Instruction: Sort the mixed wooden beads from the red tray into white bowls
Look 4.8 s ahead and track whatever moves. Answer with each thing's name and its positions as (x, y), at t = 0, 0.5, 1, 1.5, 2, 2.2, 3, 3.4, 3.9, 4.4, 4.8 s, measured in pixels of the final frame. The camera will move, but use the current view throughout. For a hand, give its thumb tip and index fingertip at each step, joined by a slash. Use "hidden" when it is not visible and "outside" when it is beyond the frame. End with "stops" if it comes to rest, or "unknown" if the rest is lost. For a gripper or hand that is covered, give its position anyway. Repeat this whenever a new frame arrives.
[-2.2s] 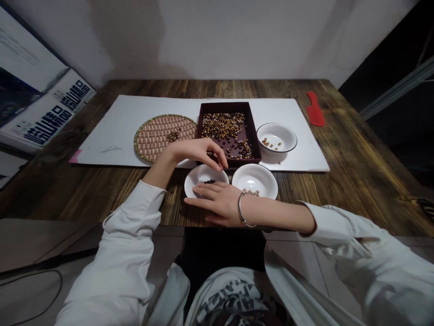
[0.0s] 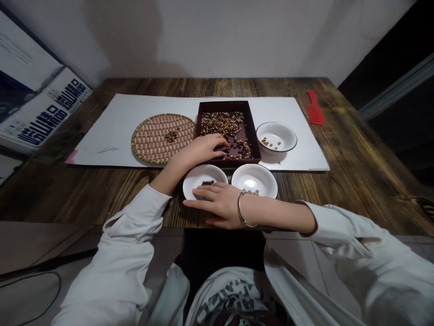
left hand: (225, 152)/(229, 147) (222, 153)/(229, 149) (225, 157)/(228, 155) (220, 154)/(225, 153) (220, 154)/(221, 155) (220, 154)/(221, 155) (221, 155)/(222, 154) (220, 154)/(222, 154) (222, 152)/(221, 152) (219, 151)/(224, 149) (221, 149)/(226, 150)

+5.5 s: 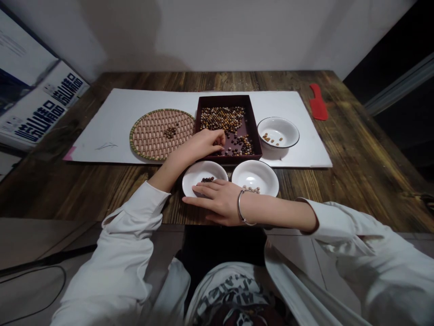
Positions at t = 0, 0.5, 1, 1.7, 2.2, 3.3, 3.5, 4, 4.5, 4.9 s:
small brown wooden bead: hidden hidden hidden (228, 147) (227, 148) (227, 148) (226, 149) (222, 139) hidden hidden

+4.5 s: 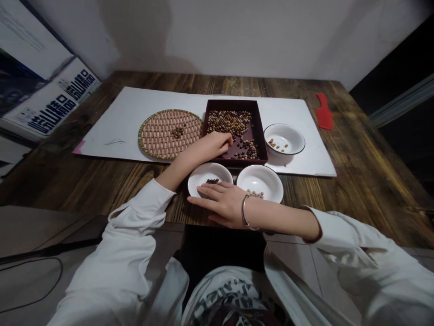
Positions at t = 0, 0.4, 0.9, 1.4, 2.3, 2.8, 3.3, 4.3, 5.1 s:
left hand: (227, 145)/(232, 146) (225, 143)/(230, 146) (219, 133)/(217, 131) (216, 131)/(210, 121) (216, 132)/(211, 114) (216, 131)/(209, 116) (219, 142)/(216, 134) (217, 146)/(218, 140) (218, 145)/(223, 139)

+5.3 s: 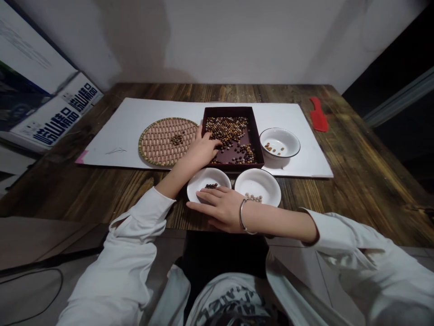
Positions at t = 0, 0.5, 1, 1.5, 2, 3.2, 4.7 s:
left hand: (218, 149)/(221, 144) (220, 149)/(218, 141) (215, 149)/(215, 146) (211, 149)/(215, 148) (209, 149)/(214, 151) (217, 143)/(218, 144) (227, 158)/(227, 155)

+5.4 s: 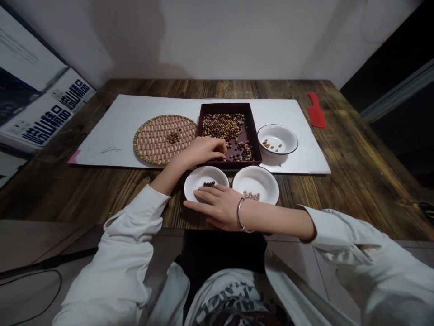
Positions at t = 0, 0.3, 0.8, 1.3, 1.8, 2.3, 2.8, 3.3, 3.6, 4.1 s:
left hand: (224, 156)/(224, 154) (224, 154)/(225, 155) (225, 154)/(224, 153) (224, 155)/(223, 152) (224, 153)/(225, 153) (225, 154)/(224, 153) (221, 148)/(225, 149) (218, 143)/(222, 144) (214, 139)/(215, 135) (213, 137)/(212, 128)

